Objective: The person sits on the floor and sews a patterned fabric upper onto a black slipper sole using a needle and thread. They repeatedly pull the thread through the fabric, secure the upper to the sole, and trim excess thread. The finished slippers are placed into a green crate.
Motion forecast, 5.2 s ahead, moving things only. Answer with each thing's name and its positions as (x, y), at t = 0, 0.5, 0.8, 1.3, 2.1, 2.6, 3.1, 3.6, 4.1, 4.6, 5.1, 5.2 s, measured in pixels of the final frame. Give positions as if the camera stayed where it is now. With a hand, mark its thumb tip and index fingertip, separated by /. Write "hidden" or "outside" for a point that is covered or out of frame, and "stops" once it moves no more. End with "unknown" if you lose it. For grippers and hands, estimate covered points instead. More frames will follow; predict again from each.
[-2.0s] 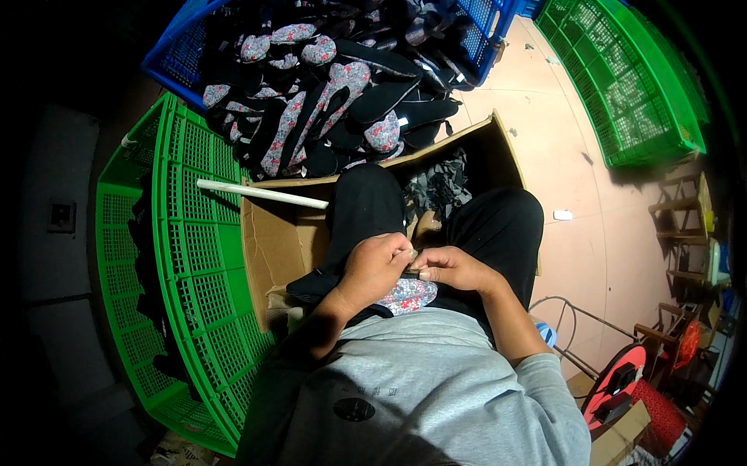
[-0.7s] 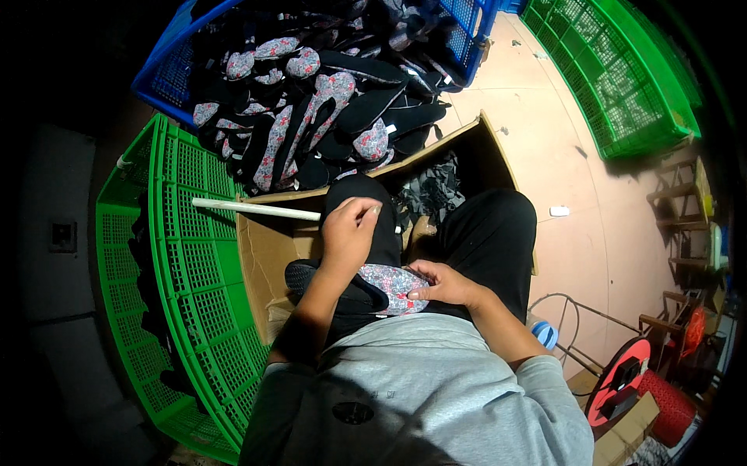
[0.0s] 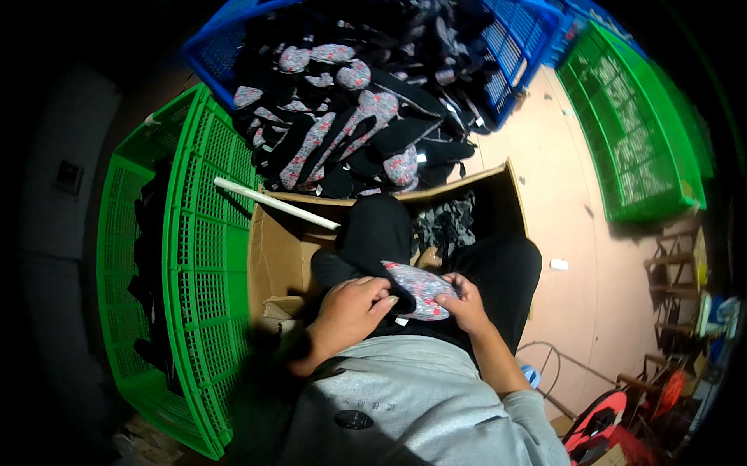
black slipper with floral lining: (394, 291) (473, 238) (431, 258) (391, 266) (381, 258) (378, 239) (381, 232) (374, 234) (366, 236) (372, 240) (375, 243) (377, 250)
small dark thread snips: hidden (537, 270) (471, 288) (413, 297) (394, 226) (403, 210) (417, 205) (410, 214) (394, 230) (399, 233) (422, 236) (422, 235)
left hand: (392, 300)/(387, 288) (482, 255)/(478, 252) (426, 256)/(429, 258) (382, 272)/(374, 271) (363, 255)/(367, 245) (371, 265)/(360, 252) (377, 261)/(360, 246) (366, 255)/(356, 249) (341, 246)/(335, 247) (377, 255)/(365, 231) (375, 265)/(369, 247) (378, 269)/(372, 250)
right hand: (436, 298)/(438, 282) (506, 266)/(515, 257) (450, 289)/(463, 270) (403, 309)/(405, 289) (376, 248)/(380, 243) (379, 221)/(378, 224) (386, 214)/(386, 218) (384, 216)/(385, 220) (374, 232)/(379, 223) (380, 235)/(385, 226) (401, 241)/(411, 229) (400, 240)/(417, 223)

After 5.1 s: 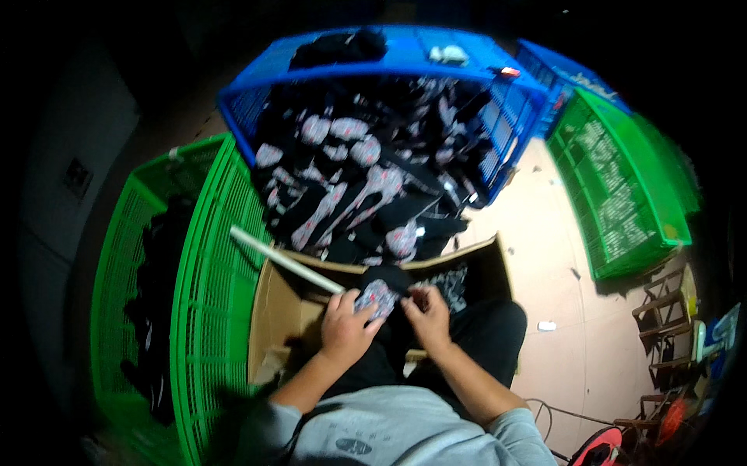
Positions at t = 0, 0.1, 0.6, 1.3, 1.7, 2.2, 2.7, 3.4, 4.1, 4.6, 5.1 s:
black slipper with floral lining: (379, 303) (381, 309) (376, 306) (365, 290) (366, 291) (364, 301) (358, 320) (348, 322) (346, 325) (358, 333) (348, 310)
small dark thread snips: (420, 299) (420, 298) (403, 308) (388, 311) (388, 313) (417, 322) (419, 326) (406, 326) (416, 325) (425, 321) (427, 319)
left hand: (378, 322)/(375, 305) (381, 325)/(377, 309) (375, 310)/(372, 294) (353, 274)/(351, 274) (354, 287)/(351, 279) (324, 280)/(317, 266) (315, 281)/(329, 258) (329, 285)/(318, 257) (308, 276)/(313, 267) (335, 298)/(329, 289) (394, 339)/(389, 329)
right hand: (402, 303)/(411, 293) (401, 302)/(416, 288) (395, 319)/(399, 307) (383, 322)/(389, 312) (384, 324)/(388, 315) (396, 330)/(400, 321) (406, 332)/(403, 325) (401, 328)/(391, 323) (404, 329)/(393, 333) (405, 333)/(402, 319) (407, 330)/(405, 317)

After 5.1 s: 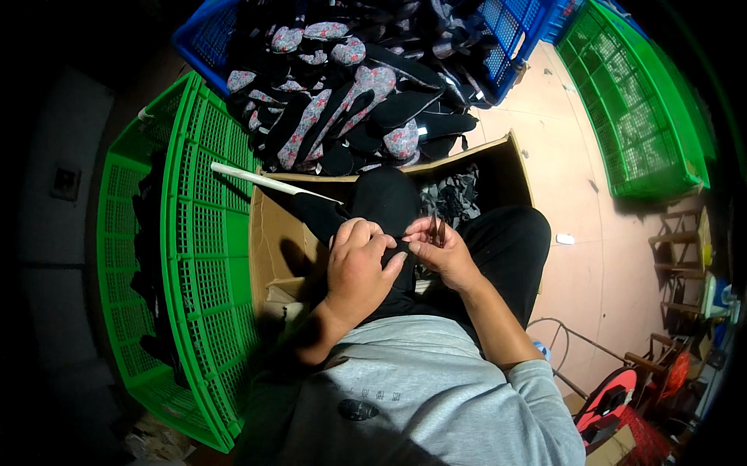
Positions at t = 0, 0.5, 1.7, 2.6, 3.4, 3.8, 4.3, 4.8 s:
black slipper with floral lining: (341, 228) (340, 225) (338, 224) (336, 224) (351, 265) (343, 266) (334, 276) (400, 267)
small dark thread snips: (437, 232) (440, 229) (416, 243) (424, 244) (398, 297) (407, 296) (424, 268) hidden
left hand: (398, 258)/(390, 247) (397, 240)/(393, 238) (399, 239)/(394, 236) (395, 238)/(391, 236) (445, 175)/(448, 172) (359, 172)/(363, 158) (294, 246)/(294, 236) (337, 294)/(338, 279)
right hand: (414, 246)/(410, 230) (417, 241)/(415, 229) (421, 253)/(420, 239) (420, 252)/(416, 235) (390, 309)/(392, 296) (400, 304)/(401, 294) (414, 276)/(412, 254) (419, 279)/(422, 250)

